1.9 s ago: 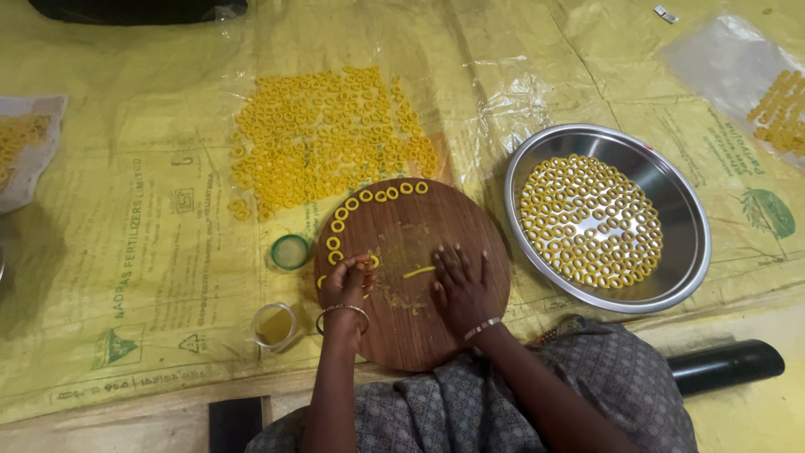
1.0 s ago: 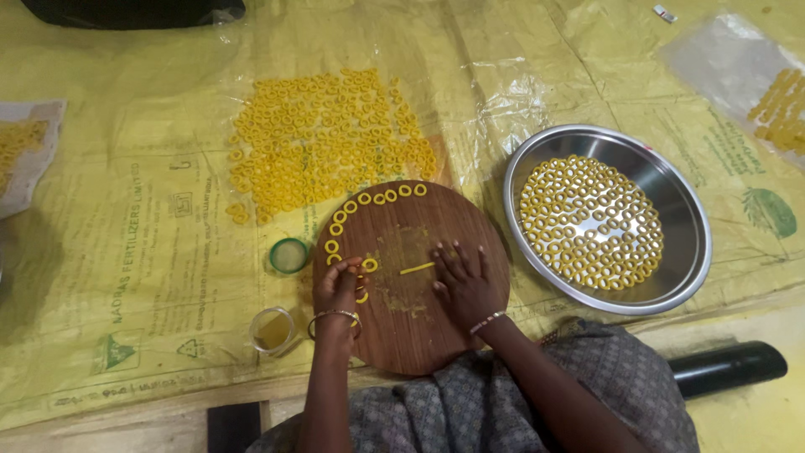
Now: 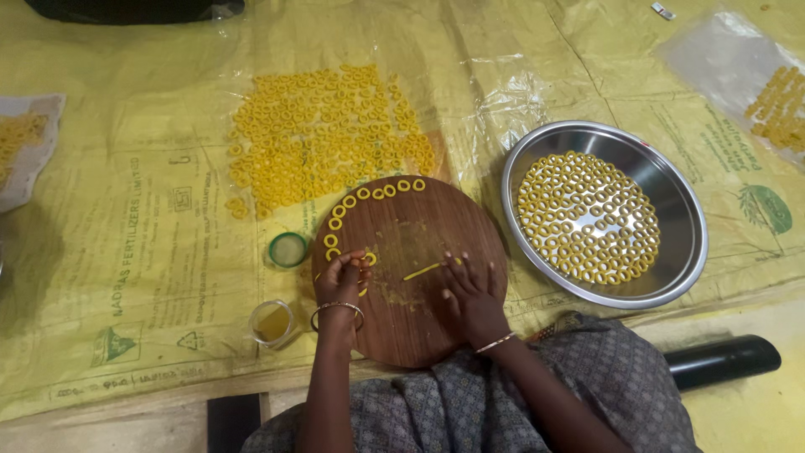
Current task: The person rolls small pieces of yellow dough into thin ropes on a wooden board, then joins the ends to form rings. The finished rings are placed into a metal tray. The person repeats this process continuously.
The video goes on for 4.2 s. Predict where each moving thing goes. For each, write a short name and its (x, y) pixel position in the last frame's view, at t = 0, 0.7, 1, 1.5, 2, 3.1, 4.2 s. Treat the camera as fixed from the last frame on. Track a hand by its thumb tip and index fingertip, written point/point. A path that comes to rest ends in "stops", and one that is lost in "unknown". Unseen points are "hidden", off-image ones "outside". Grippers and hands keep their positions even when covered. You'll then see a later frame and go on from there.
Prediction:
yellow dough piece: (424, 271) (434, 275) (443, 274) (451, 274) (451, 267) (457, 267) (460, 267)
left hand: (356, 258)/(363, 255) (410, 288)/(407, 274) (421, 279)/(418, 269) (426, 282)/(428, 270) (434, 279)/(429, 277) (447, 262)/(448, 260) (457, 257)/(458, 258)
right hand: (445, 295)/(444, 265) (465, 282)/(460, 258) (465, 296)/(455, 283) (450, 302)/(441, 292) (454, 298)/(446, 287) (475, 276)/(468, 270) (474, 270)/(467, 260)

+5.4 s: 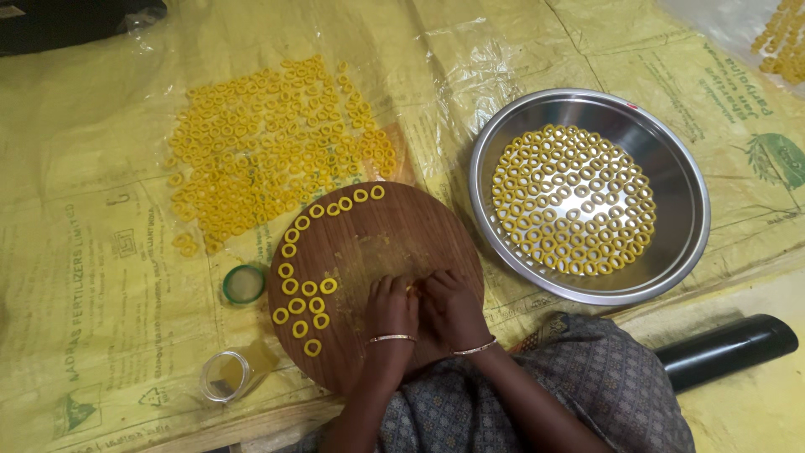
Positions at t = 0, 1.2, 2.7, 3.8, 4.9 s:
left hand: (412, 293)/(407, 281) (407, 278)/(410, 275) (402, 285)/(400, 267) (404, 274)/(406, 267) (405, 281)/(407, 270)
right hand: (426, 301)/(421, 286) (420, 288)/(418, 283) (433, 277)/(423, 270) (429, 277)/(423, 274) (425, 282)/(420, 277)

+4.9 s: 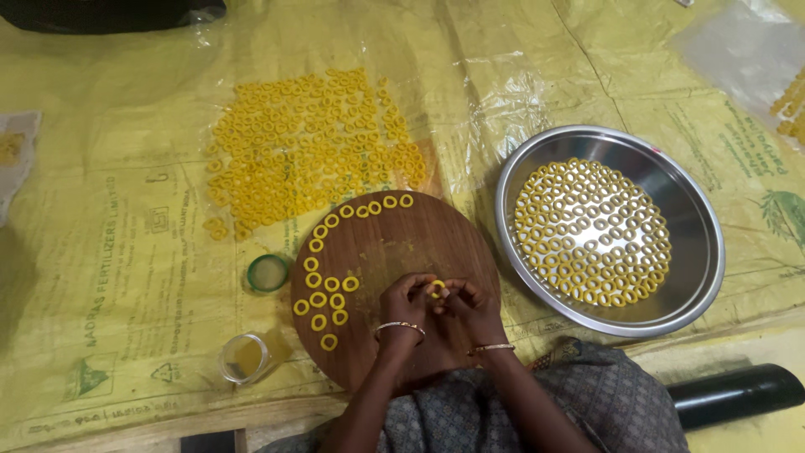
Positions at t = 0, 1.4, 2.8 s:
small yellow dough piece: hidden (459, 294) (407, 296)
left hand: (429, 288)/(432, 278) (375, 259)/(373, 249) (328, 281)/(331, 270)
right hand: (447, 292)/(442, 287) (464, 305)/(460, 293) (405, 331)/(413, 291)

